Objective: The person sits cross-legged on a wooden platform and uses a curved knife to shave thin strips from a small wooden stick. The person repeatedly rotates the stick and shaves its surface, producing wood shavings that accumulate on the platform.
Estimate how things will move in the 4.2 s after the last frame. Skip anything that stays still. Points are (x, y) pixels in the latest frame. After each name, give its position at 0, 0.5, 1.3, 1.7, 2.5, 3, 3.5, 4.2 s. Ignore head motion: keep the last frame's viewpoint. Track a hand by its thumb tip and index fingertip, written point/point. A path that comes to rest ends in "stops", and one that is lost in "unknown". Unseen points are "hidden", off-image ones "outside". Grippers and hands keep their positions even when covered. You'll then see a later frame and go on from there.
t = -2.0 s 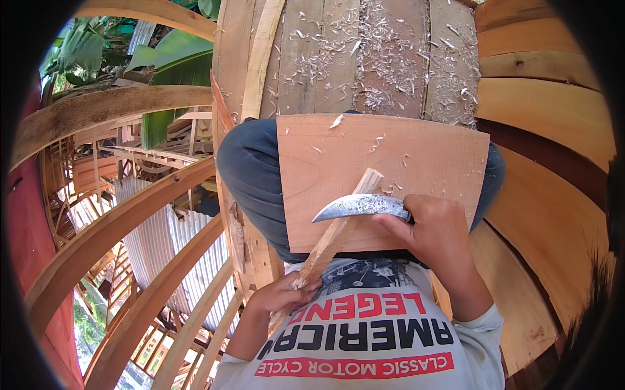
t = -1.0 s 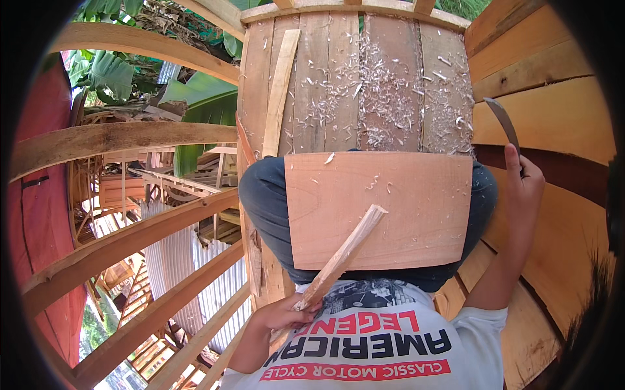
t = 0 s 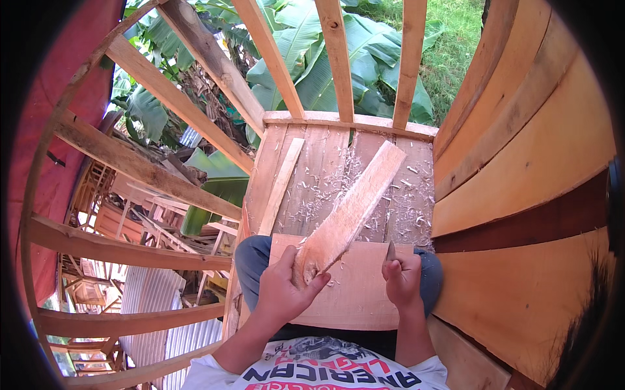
curved steel knife: (392, 255) (375, 262) (333, 304) (335, 310) (343, 311) (393, 262) (364, 296) (391, 296)
carved wooden stick with a knot: (337, 230) (331, 255) (298, 306) (302, 310) (307, 318) (312, 325) stops
left hand: (329, 275)/(303, 258) (321, 292)/(294, 277) (288, 338)/(267, 335) (293, 340)/(271, 335) (296, 345)/(277, 337) (298, 351)/(277, 341) stops
right hand: (392, 260)/(391, 275) (363, 269)/(380, 275) (329, 311)/(355, 311) (327, 317)/(356, 317) (333, 317)/(363, 316) (383, 269)/(405, 286) (356, 302)/(384, 308) (379, 300)/(404, 313)

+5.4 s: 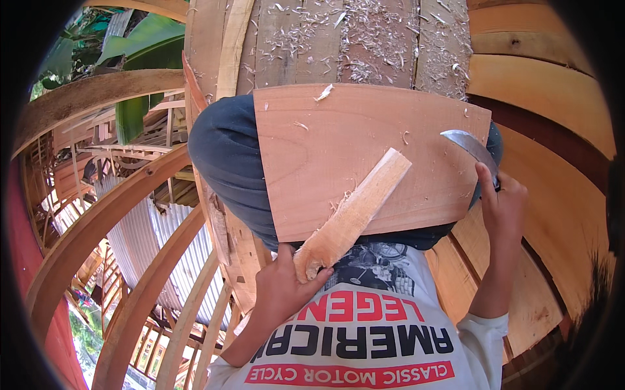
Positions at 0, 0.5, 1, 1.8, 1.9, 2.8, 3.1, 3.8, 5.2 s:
curved steel knife: (482, 157) (407, 207) (401, 217) (392, 212) (391, 212) (391, 161) (487, 100) (375, 196) (447, 126)
carved wooden stick with a knot: (342, 228) (341, 228) (338, 230) (328, 234) (325, 235) (317, 224) (326, 235) (316, 229) (333, 222)
left hand: (328, 271)/(293, 248) (329, 272)/(294, 248) (326, 272)/(293, 246) (317, 278)/(313, 249) (316, 278)/(313, 249) (299, 259)/(309, 267) (303, 274)/(309, 275) (297, 260)/(312, 267) (305, 270)/(311, 270)
right hand: (470, 167)/(488, 191) (402, 218)/(435, 220) (398, 226)/(431, 230) (384, 228)/(418, 226) (385, 226)/(418, 223) (382, 176)/(417, 172) (479, 107)/(487, 135) (366, 211)/(403, 202) (443, 136)/(457, 157)

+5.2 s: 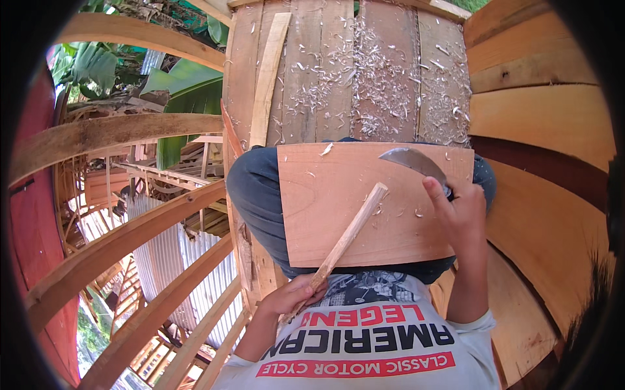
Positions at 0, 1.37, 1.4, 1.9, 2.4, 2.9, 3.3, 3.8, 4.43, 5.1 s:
curved steel knife: (432, 171) (479, 165) (479, 166) (469, 166) (469, 183) (469, 188) (488, 168) (435, 209) (454, 211) (407, 199)
carved wooden stick with a knot: (338, 252) (432, 137) (433, 138) (433, 144) (426, 141) (425, 148) (406, 159) (393, 182) (377, 215) (326, 246)
left hand: (309, 287)/(317, 291) (431, 198)/(419, 144) (432, 196)/(423, 145) (423, 209)/(428, 178) (411, 208)/(415, 199) (410, 239)/(409, 197) (402, 262)/(402, 224) (382, 255)/(384, 222) (353, 261)/(357, 255) (315, 280)/(313, 282)
right hand: (426, 179)/(444, 197) (462, 177)/(461, 201) (463, 176)/(462, 201) (454, 175)/(455, 201) (461, 191)/(445, 217) (447, 208)/(476, 200) (488, 174)/(506, 186) (421, 227)/(442, 219) (450, 219)/(463, 220) (415, 223)/(423, 216)

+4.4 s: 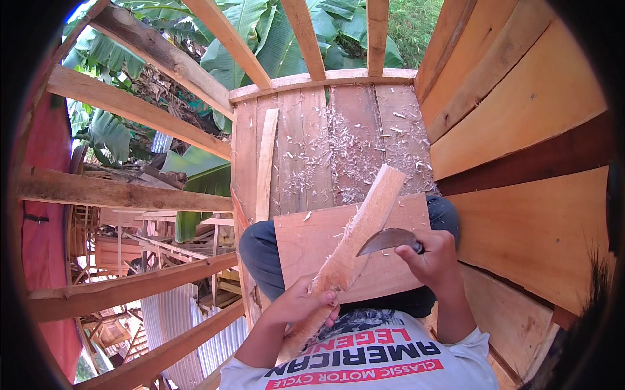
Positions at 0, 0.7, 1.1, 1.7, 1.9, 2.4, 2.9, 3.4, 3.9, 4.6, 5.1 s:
curved steel knife: (403, 238) (372, 242) (374, 250) (352, 278) (353, 280) (371, 250) (390, 215) (370, 257) (359, 279) (365, 263) (365, 270)
carved wooden stick with a knot: (347, 256) (322, 298) (318, 300) (317, 291) (319, 288) (324, 292) (325, 294) (326, 294) (327, 291) (329, 295) (330, 299)
left hand: (333, 292)/(338, 290) (316, 325)/(315, 330) (304, 330)/(306, 333) (302, 317)/(308, 328) (304, 317)/(309, 328) (307, 318)/(313, 327) stops
right hand: (397, 243)/(418, 244) (381, 258)/(388, 253) (376, 260)/(390, 262) (352, 285)/(377, 283) (351, 287)/(376, 282) (369, 258)/(396, 256) (384, 234)/(411, 236) (366, 264)/(392, 260) (356, 284)/(381, 277) (366, 261)/(394, 257) (362, 278)/(389, 274)

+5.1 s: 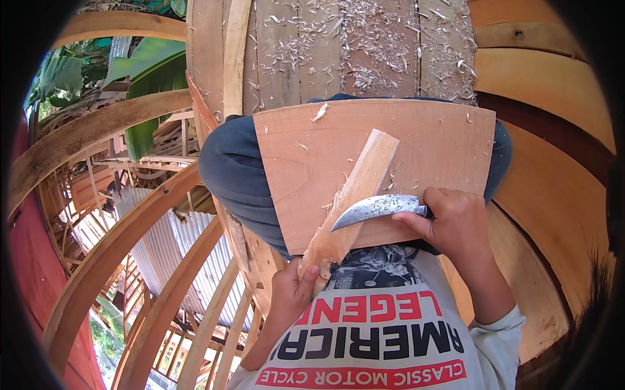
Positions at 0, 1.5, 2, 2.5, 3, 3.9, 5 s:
curved steel knife: (399, 204) (434, 182) (416, 163) (404, 210) (414, 164) (409, 159) (445, 127)
carved wooden stick with a knot: (339, 229) (340, 229) (337, 229) (343, 233) (336, 231) (335, 229) (287, 196)
left hand: (317, 264)/(314, 263) (315, 260)/(323, 262) (313, 259)/(327, 263) (314, 259)/(330, 269) (317, 255)/(329, 266) (311, 253)/(326, 268) (270, 275)/(289, 261)
right hand: (397, 218)/(431, 214) (430, 198)/(459, 195) (410, 176)/(446, 172) (403, 220)/(439, 214) (404, 180)/(445, 170) (405, 176)/(443, 167) (429, 149)/(439, 166)

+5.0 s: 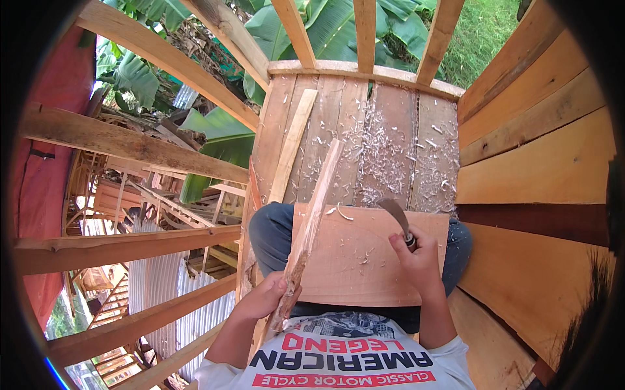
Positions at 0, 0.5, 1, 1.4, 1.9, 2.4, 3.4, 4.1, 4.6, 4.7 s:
curved steel knife: (402, 223) (453, 210) (437, 206) (443, 207) (451, 210) (461, 216) (467, 221) (426, 253) (490, 199) (498, 203)
carved wooden stick with a knot: (301, 249) (408, 232) (385, 225) (384, 225) (393, 226) (402, 232) (402, 233) (398, 240) (396, 268) (378, 255)
left hand: (280, 284)/(290, 295) (374, 285)/(389, 283) (357, 254)/(380, 258) (355, 243)/(370, 257) (380, 270)/(372, 250) (395, 281)/(387, 243) (382, 286)/(379, 281) (373, 293)/(374, 269) (366, 313)/(365, 298) (359, 306)/(357, 290)
right hand: (390, 236)/(399, 249) (435, 220)/(425, 231) (419, 212)/(408, 223) (421, 215)/(411, 226) (425, 221)/(422, 229) (428, 231)/(437, 238) (449, 238)/(430, 244) (417, 262)/(438, 259) (480, 211)/(476, 230) (491, 207)/(488, 228)

